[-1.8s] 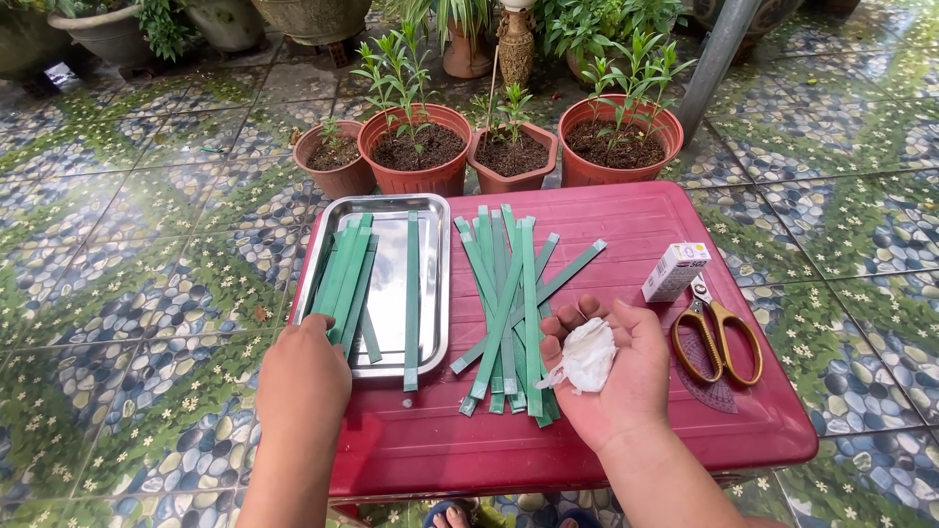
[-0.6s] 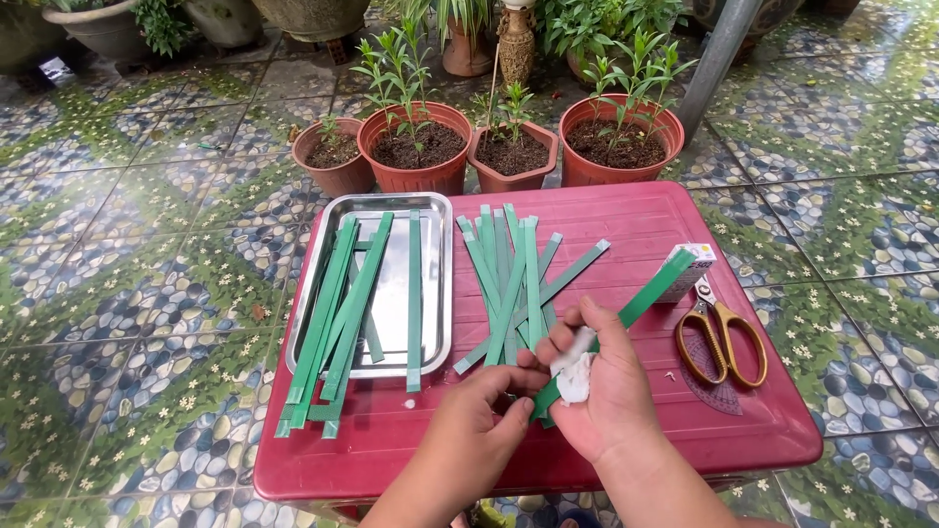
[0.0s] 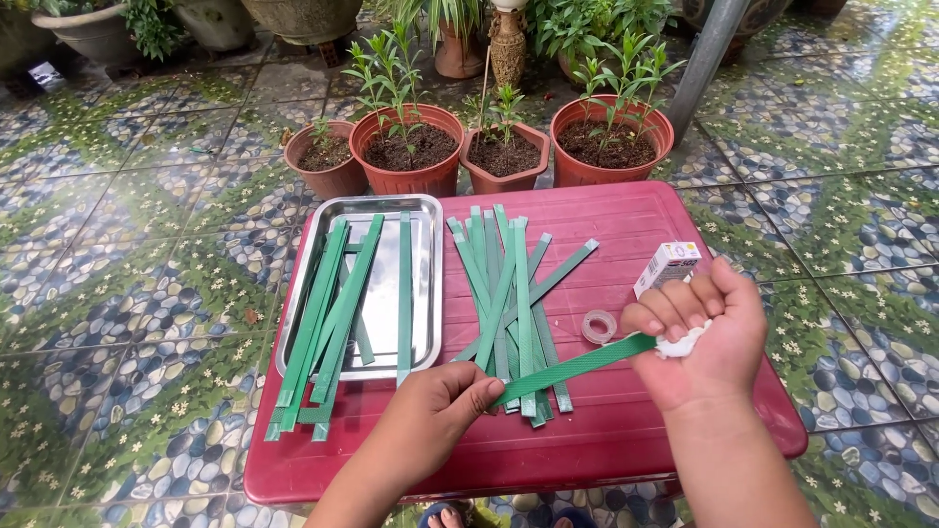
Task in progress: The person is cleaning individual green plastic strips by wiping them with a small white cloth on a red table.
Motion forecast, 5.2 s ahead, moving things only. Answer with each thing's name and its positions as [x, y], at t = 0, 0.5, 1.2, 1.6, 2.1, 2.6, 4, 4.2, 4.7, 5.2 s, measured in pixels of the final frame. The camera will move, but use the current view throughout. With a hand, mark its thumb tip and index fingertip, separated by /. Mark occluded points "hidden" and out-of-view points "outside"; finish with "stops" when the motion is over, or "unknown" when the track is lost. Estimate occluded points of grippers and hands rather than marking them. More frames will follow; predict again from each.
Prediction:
small white cloth: [679, 343] [653, 353] [657, 352] [611, 369] [573, 385] [560, 390] [625, 363] [633, 364] [665, 349] [567, 356]
green plastic strip: [624, 349] [607, 352] [607, 355] [604, 351] [605, 345] [615, 346] [613, 349] [621, 351] [618, 347] [611, 311]
left hand: [500, 382]/[479, 417] [490, 378]/[467, 411] [493, 377]/[468, 414] [496, 379]/[478, 414] [529, 417]/[508, 399] [511, 385]/[494, 424] [477, 370]/[468, 409] [487, 376]/[483, 410] [478, 368]/[472, 409] [470, 352]/[463, 385]
right hand: [708, 262]/[715, 312] [674, 273]/[685, 320] [675, 278]/[683, 327] [628, 290]/[642, 335] [585, 309]/[590, 348] [574, 308]/[584, 352] [647, 287]/[660, 325] [655, 289]/[668, 330] [695, 275]/[701, 321] [681, 296]/[581, 297]

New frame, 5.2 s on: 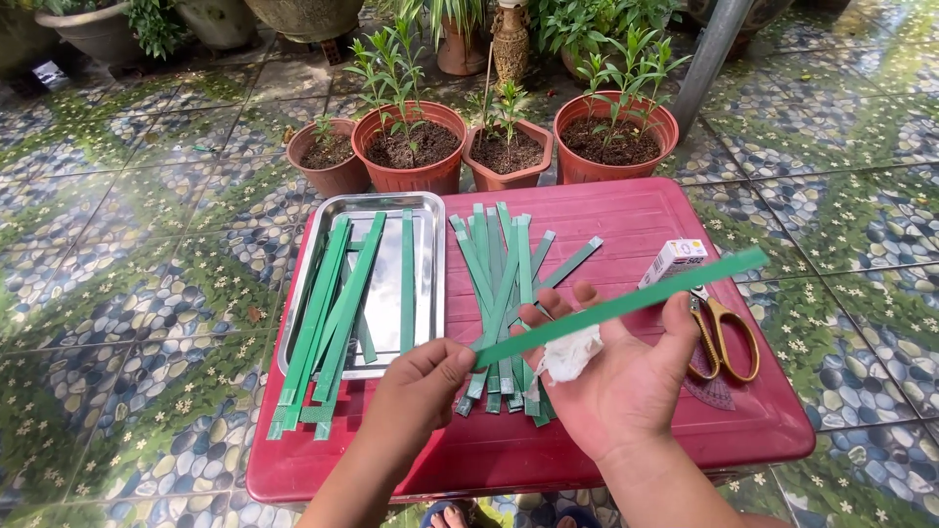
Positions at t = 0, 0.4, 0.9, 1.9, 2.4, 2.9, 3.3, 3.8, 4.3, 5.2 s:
small white cloth: [569, 353] [535, 385] [493, 435] [631, 366] [676, 350] [644, 366] [556, 412] [569, 403] [569, 387] [619, 368]
green plastic strip: [613, 308] [582, 411] [462, 430] [615, 353] [609, 357] [616, 354] [623, 344] [625, 342] [631, 343] [621, 353]
left hand: [471, 350]/[465, 383] [422, 353]/[418, 368] [463, 341]/[455, 371] [503, 401]/[494, 442] [491, 396]/[478, 441] [501, 395]/[486, 441] [516, 399]/[502, 442] [512, 400]/[501, 445] [492, 402]/[507, 387] [509, 392]/[497, 408]
right hand: [685, 293]/[583, 294] [561, 312]/[500, 328] [485, 351]/[442, 380] [649, 286]/[661, 330] [705, 272]/[714, 321] [663, 287]/[681, 332] [567, 329]/[585, 376] [580, 324]/[596, 364] [580, 303]/[595, 348] [635, 297]/[651, 336]

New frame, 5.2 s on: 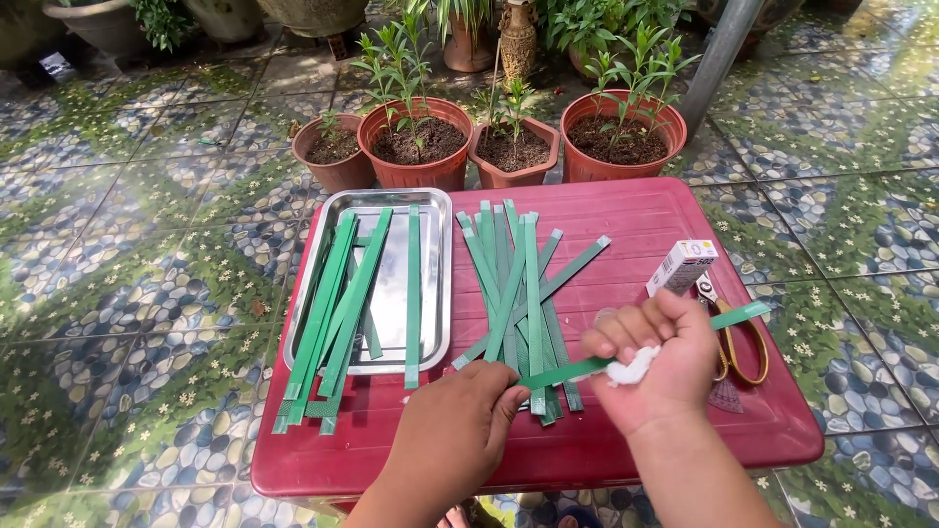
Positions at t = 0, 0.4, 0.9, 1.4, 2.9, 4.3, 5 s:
small white cloth: [631, 367] [651, 357] [638, 362] [673, 320] [654, 339] [601, 396] [643, 362]
green plastic strip: [634, 352] [626, 350] [632, 351] [523, 287] [527, 307] stops
green plastic strip: [357, 299] [357, 299] [357, 299] [357, 299] [408, 250] [589, 303] [643, 293]
left hand: [520, 389]/[506, 405] [509, 378]/[498, 396] [512, 381]/[498, 403] [494, 364]/[500, 348] [377, 339]/[381, 319] [514, 385]/[507, 358] [483, 369]/[479, 348]
right hand: [649, 296]/[665, 335] [675, 288]/[689, 328] [659, 292]/[676, 331] [754, 272]/[702, 273] [701, 283]/[667, 276] [553, 326]/[536, 324] [628, 294]/[617, 288]

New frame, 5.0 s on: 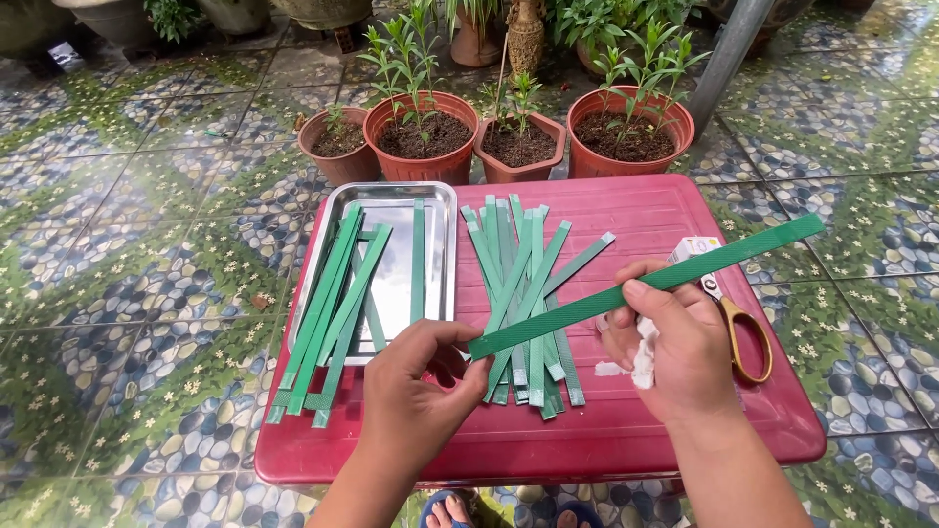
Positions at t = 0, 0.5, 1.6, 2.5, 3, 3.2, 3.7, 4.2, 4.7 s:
small white cloth: [644, 356] [642, 355] hidden [573, 427] [565, 431] [564, 430] [563, 430] [559, 429] [549, 380]
green plastic strip: [646, 286] [638, 287] [466, 418] [511, 364] [523, 361] [524, 362] [520, 370] [484, 433] [488, 408]
left hand: [484, 360]/[480, 339] [486, 360]/[479, 341] [459, 337]/[495, 333] [513, 385]/[514, 370] [520, 382]/[529, 363] [522, 384]/[531, 366] [524, 383]/[523, 376] [508, 366]/[542, 336] [453, 322]/[470, 312]
right hand: [631, 288]/[620, 281] [630, 289]/[616, 279] [462, 513]/[458, 527] [547, 365]/[522, 341] [536, 365]/[514, 340] [540, 363]/[517, 345] [544, 364]/[512, 343] [526, 359]/[501, 347] [498, 378]/[492, 360]

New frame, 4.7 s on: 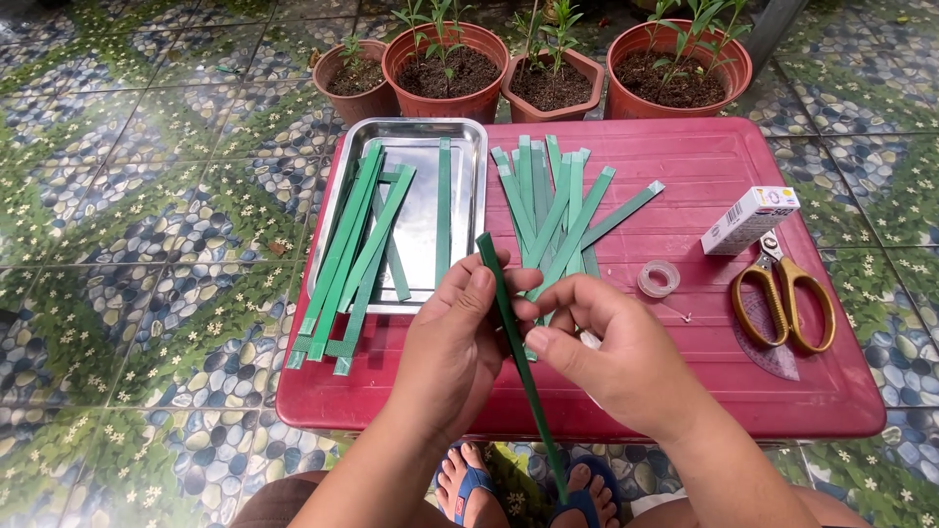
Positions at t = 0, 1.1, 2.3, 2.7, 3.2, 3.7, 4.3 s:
small white cloth: [590, 340] [595, 384] [615, 371] stops
green plastic strip: [524, 367] [572, 371] [560, 321] [560, 320] [558, 321] [557, 326] [553, 332]
left hand: [486, 272]/[504, 262] [578, 340]/[563, 322] [560, 337]/[555, 335] [558, 332]/[555, 335] [556, 333]/[554, 340] [552, 328]/[550, 346] [549, 332]/[546, 352]
right hand: [533, 335]/[526, 316] [556, 296]/[534, 313] [560, 300]/[545, 288] [559, 300]/[546, 286] [556, 301]/[544, 289] [553, 305]/[543, 297] [549, 308]/[539, 299]

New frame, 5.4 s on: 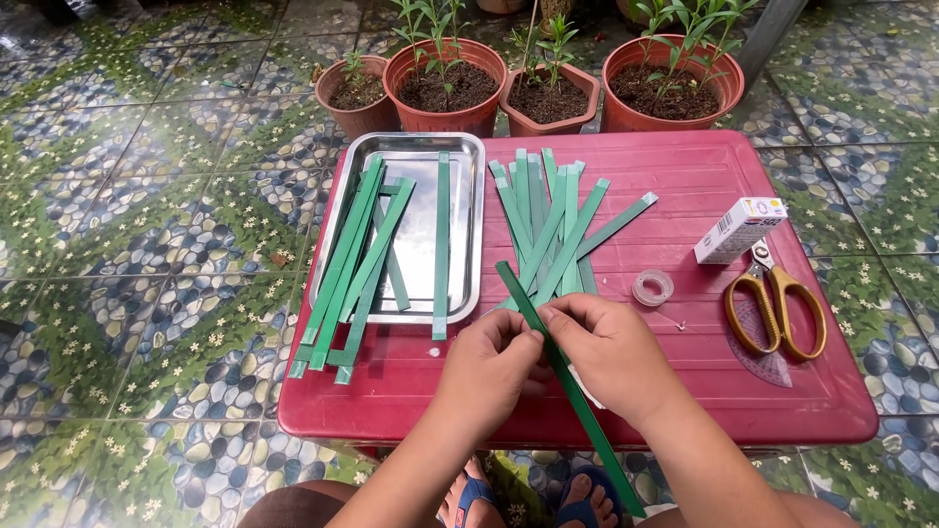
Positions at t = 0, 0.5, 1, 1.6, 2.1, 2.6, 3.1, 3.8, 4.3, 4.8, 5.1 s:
small white cloth: [585, 389] [582, 406] [594, 381] [595, 378] [603, 369] [625, 309] [643, 312] [703, 316] [701, 310] [707, 310] [601, 340]
green plastic strip: [565, 378] [536, 338] [492, 272] [458, 249] stops
green plastic strip: [342, 249] [342, 249] [342, 249] [342, 249] [340, 244] [623, 245] [689, 295] [692, 311] [685, 306] [688, 309] [674, 268]
left hand: [537, 336]/[534, 351] [501, 299]/[514, 315] [505, 318]/[490, 289] [376, 276]/[350, 254] [324, 277]/[327, 258] [547, 337]/[559, 329] [567, 358]/[552, 392] [562, 352]/[544, 390] [560, 348]/[547, 386] [566, 352]/[556, 390] [567, 355]/[559, 391]
right hand: [546, 310]/[534, 322] [519, 335]/[528, 376] [562, 293]/[540, 338] [564, 298]/[536, 296] [573, 296]/[543, 291] [659, 257]/[633, 259] [670, 236]/[652, 285] [733, 227]/[738, 281] [727, 222]/[733, 273] [727, 226]/[738, 273] [595, 262]/[607, 307]

